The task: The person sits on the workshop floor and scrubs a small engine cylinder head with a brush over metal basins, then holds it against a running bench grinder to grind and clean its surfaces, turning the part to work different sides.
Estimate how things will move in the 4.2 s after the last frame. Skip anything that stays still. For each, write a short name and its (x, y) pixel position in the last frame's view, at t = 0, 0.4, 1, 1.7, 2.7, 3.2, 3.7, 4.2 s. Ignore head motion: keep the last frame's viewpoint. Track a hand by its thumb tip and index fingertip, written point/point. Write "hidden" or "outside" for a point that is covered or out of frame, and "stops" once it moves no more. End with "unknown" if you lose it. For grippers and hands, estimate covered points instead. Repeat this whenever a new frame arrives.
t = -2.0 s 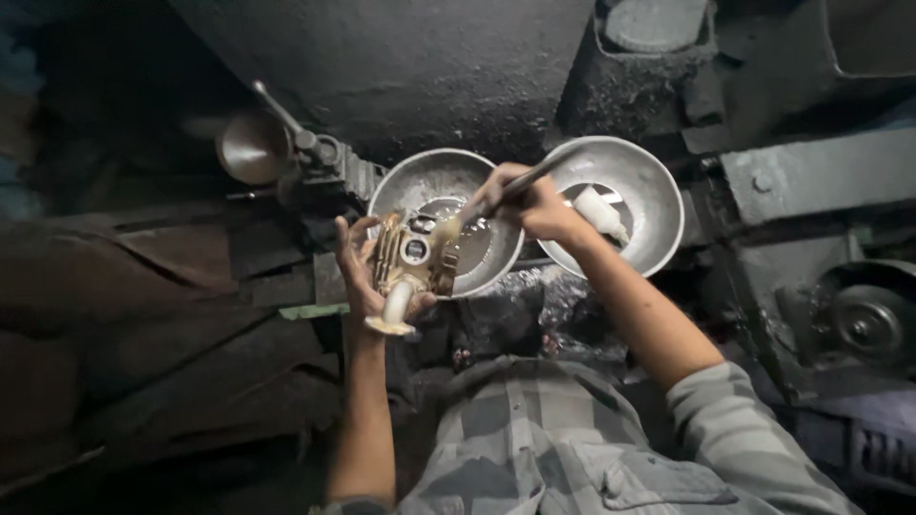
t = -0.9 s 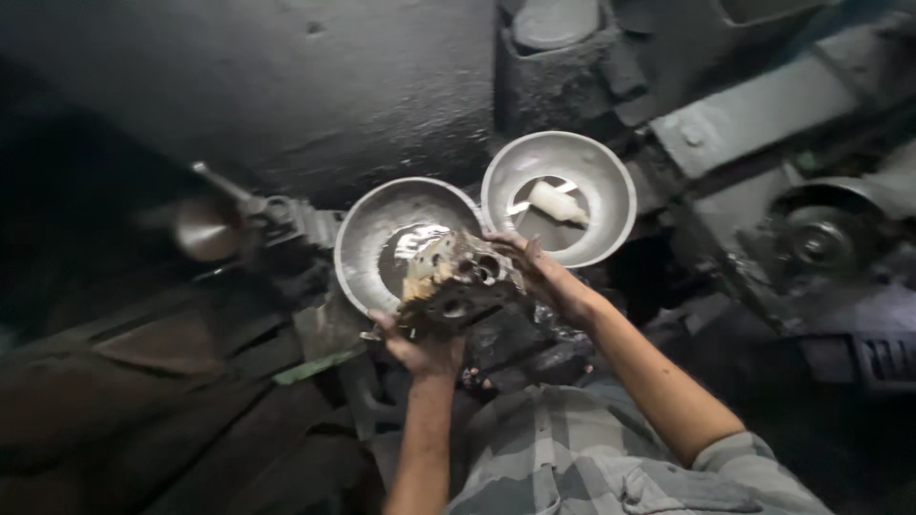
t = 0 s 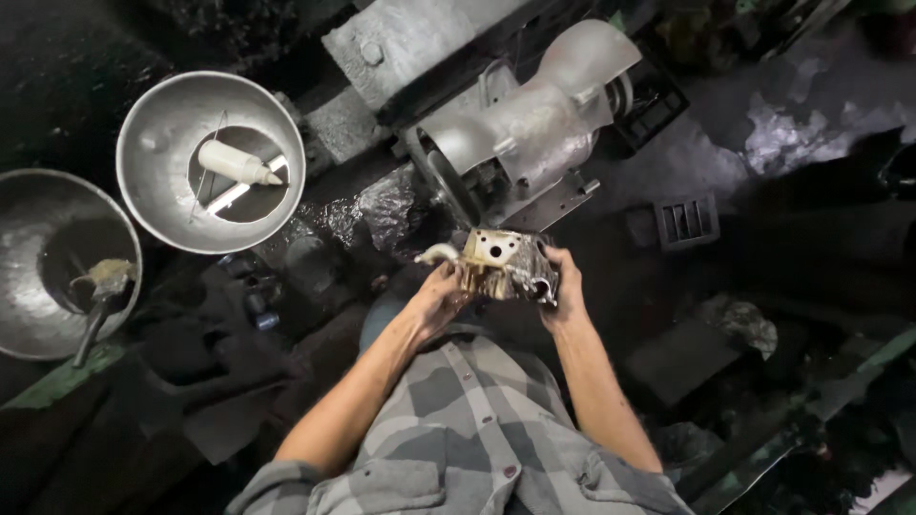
metal engine cylinder head: (504, 266) (516, 245) (507, 261) (525, 263) (504, 260) (503, 257) (490, 264) (490, 263)
left hand: (468, 270)/(469, 267) (479, 254)/(495, 238) (467, 267)/(481, 252) (481, 269)/(499, 250) (472, 263)/(497, 258) (469, 263)/(494, 254) (454, 273)/(478, 267) (454, 257)/(479, 258)
right hand: (551, 250)/(532, 248) (556, 231)/(545, 217) (551, 254)/(534, 243) (566, 258)/(556, 243) (545, 226)/(529, 227) (544, 225)/(529, 226) (530, 248)/(514, 248) (532, 243)/(517, 239)

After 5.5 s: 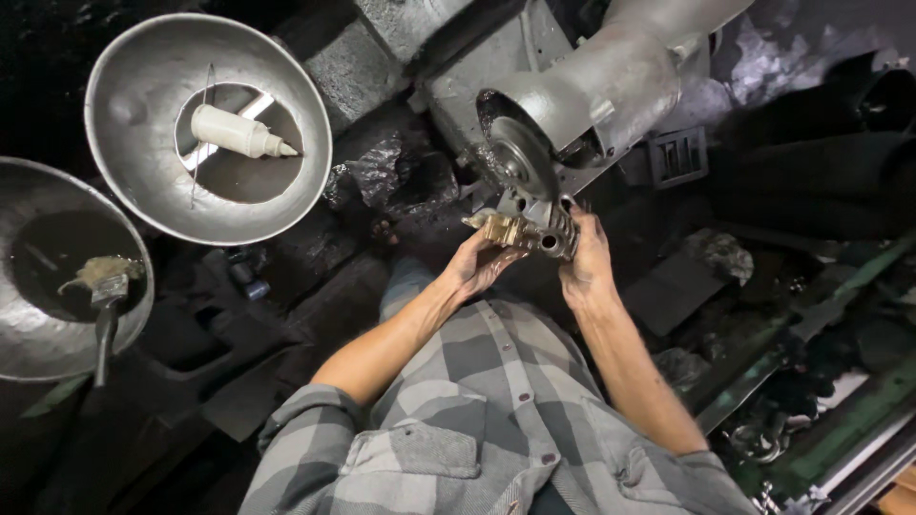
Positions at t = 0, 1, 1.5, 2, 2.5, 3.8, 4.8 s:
metal engine cylinder head: (530, 227) (528, 214) (551, 231) (513, 227) (530, 234) (534, 214) (539, 212)
left hand: (489, 224)/(514, 225) (482, 211)/(498, 207) (502, 234)/(522, 217) (469, 248)/(485, 223) (487, 227)/(506, 229) (487, 202)/(512, 207) (497, 185)/(533, 198)
right hand: (576, 208)/(568, 208) (574, 208)/(565, 201) (606, 227)/(585, 210) (563, 220)/(539, 215) (576, 222)/(551, 213) (581, 194)/(562, 195) (593, 179)/(568, 169)

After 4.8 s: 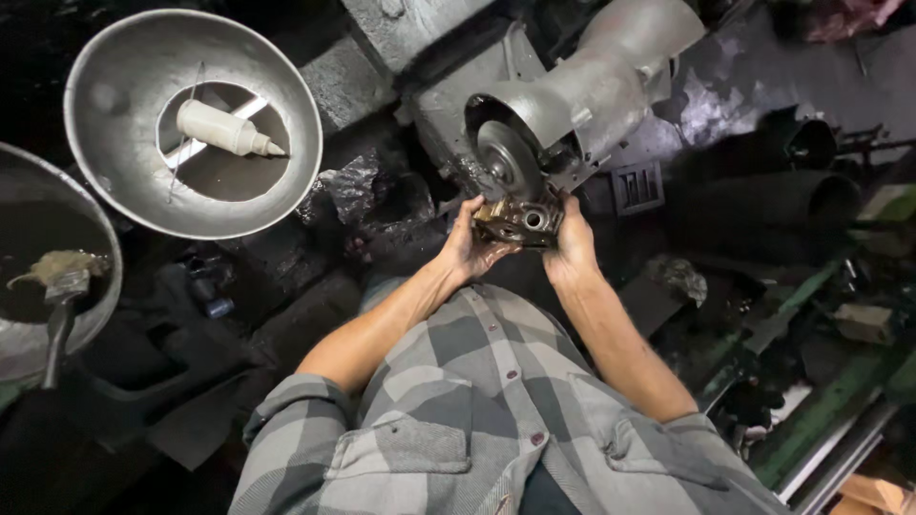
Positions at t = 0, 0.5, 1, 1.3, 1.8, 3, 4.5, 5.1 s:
metal engine cylinder head: (518, 222) (512, 228) (504, 260) (492, 275) (479, 236) (496, 235) (513, 240) (511, 239)
left hand: (479, 194)/(512, 210) (474, 209)/(504, 221) (452, 255)/(460, 253) (472, 305)/(474, 240) (461, 235)/(456, 213) (480, 233)/(480, 209) (495, 265)/(490, 208) (499, 214)/(491, 209)
right hand: (568, 191)/(545, 182) (556, 207)/(550, 203) (554, 246)/(529, 232) (516, 248)/(498, 248) (493, 242)/(500, 211) (513, 245)/(520, 212) (529, 266)/(538, 222) (536, 219)/(533, 209)

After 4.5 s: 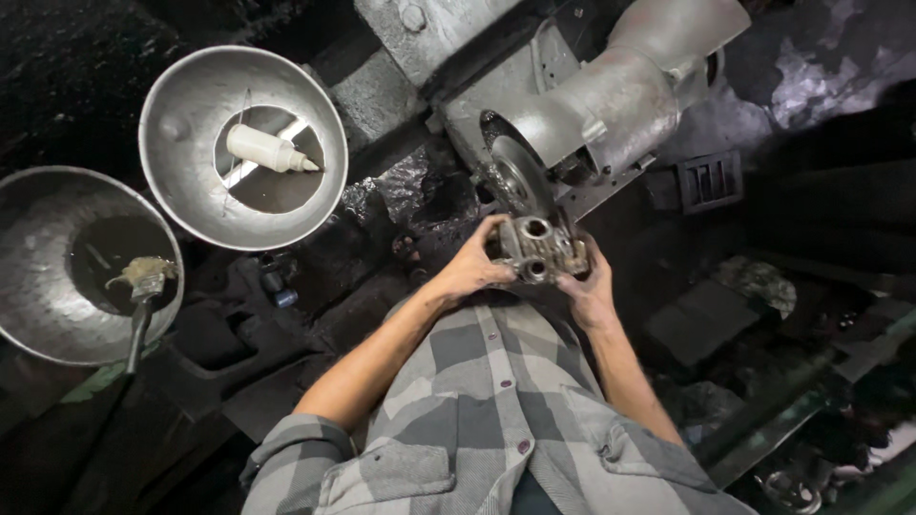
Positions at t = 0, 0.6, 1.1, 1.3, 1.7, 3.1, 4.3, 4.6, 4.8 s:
metal engine cylinder head: (540, 250) (540, 248) (529, 249) (562, 242) (564, 248) (522, 253) (574, 254) (550, 262) (526, 265)
left hand: (520, 276)/(516, 217) (523, 225)/(520, 217) (511, 242)/(504, 222) (551, 225)/(540, 196) (533, 221)/(545, 225) (489, 237)/(514, 225) (532, 230)/(592, 237) (510, 234)/(561, 240) (493, 251)/(525, 248)
right hand: (555, 278)/(569, 230) (567, 228)/(567, 215) (556, 245)/(556, 224) (598, 228)/(592, 210) (587, 226)/(582, 220) (533, 255)/(547, 232) (557, 230)/(591, 210) (532, 232)/(563, 218) (521, 250)/(536, 232)

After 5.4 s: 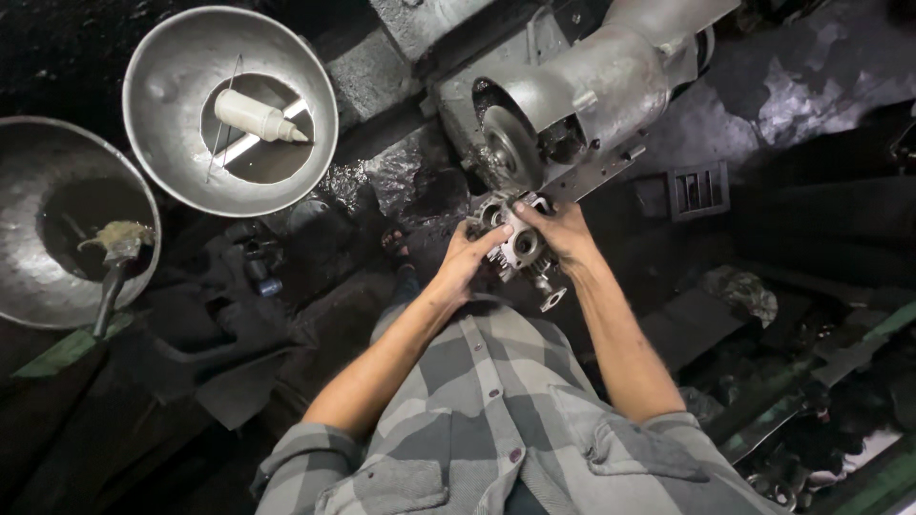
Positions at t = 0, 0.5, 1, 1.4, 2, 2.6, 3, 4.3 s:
metal engine cylinder head: (518, 239) (536, 234) (530, 230) (530, 233) (517, 240) (515, 240) (514, 244) (542, 238)
left hand: (506, 228)/(492, 218) (526, 228)/(514, 212) (514, 222)/(508, 211) (516, 221)/(507, 215) (499, 231)/(493, 221) (502, 228)/(496, 216) (499, 234)/(495, 220) (526, 233)/(516, 214)
right hand: (519, 207)/(524, 196) (533, 208)/(541, 193) (525, 206)/(535, 193) (524, 206)/(530, 196) (511, 215)/(520, 208) (513, 213)/(519, 214) (506, 216)/(515, 213) (526, 210)/(537, 187)

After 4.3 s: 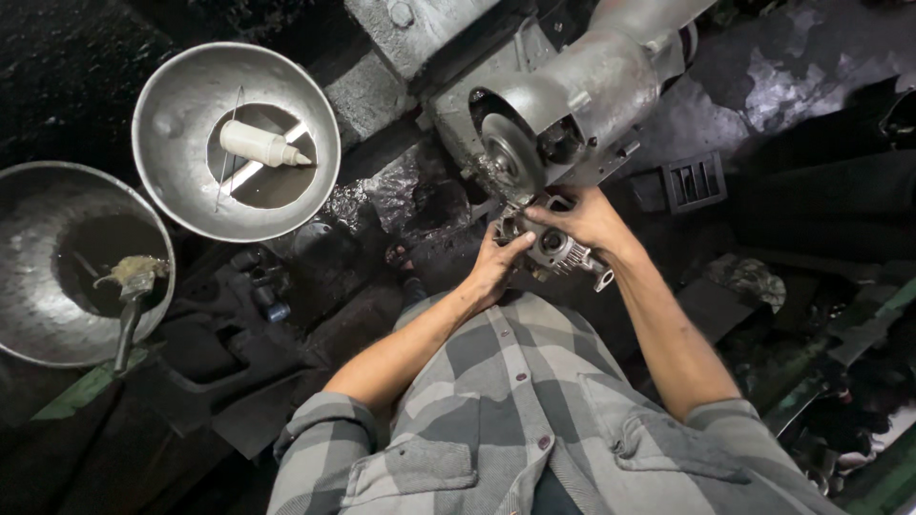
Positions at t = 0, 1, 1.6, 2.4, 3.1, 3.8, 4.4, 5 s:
metal engine cylinder head: (547, 239) (520, 229) (521, 230) (510, 217) (520, 221) (531, 226) (554, 262) (534, 264)
left hand: (531, 235)/(519, 219) (523, 242)/(500, 204) (523, 245)/(492, 204) (519, 231)/(489, 193) (532, 241)/(501, 192) (541, 259)/(499, 199) (505, 310)/(504, 238) (487, 234)/(525, 243)
right hand: (530, 213)/(538, 190) (535, 223)/(539, 203) (532, 227)/(539, 202) (523, 214)/(529, 195) (534, 228)/(541, 203) (543, 249)/(561, 200) (602, 307)/(587, 243) (586, 261)/(570, 236)

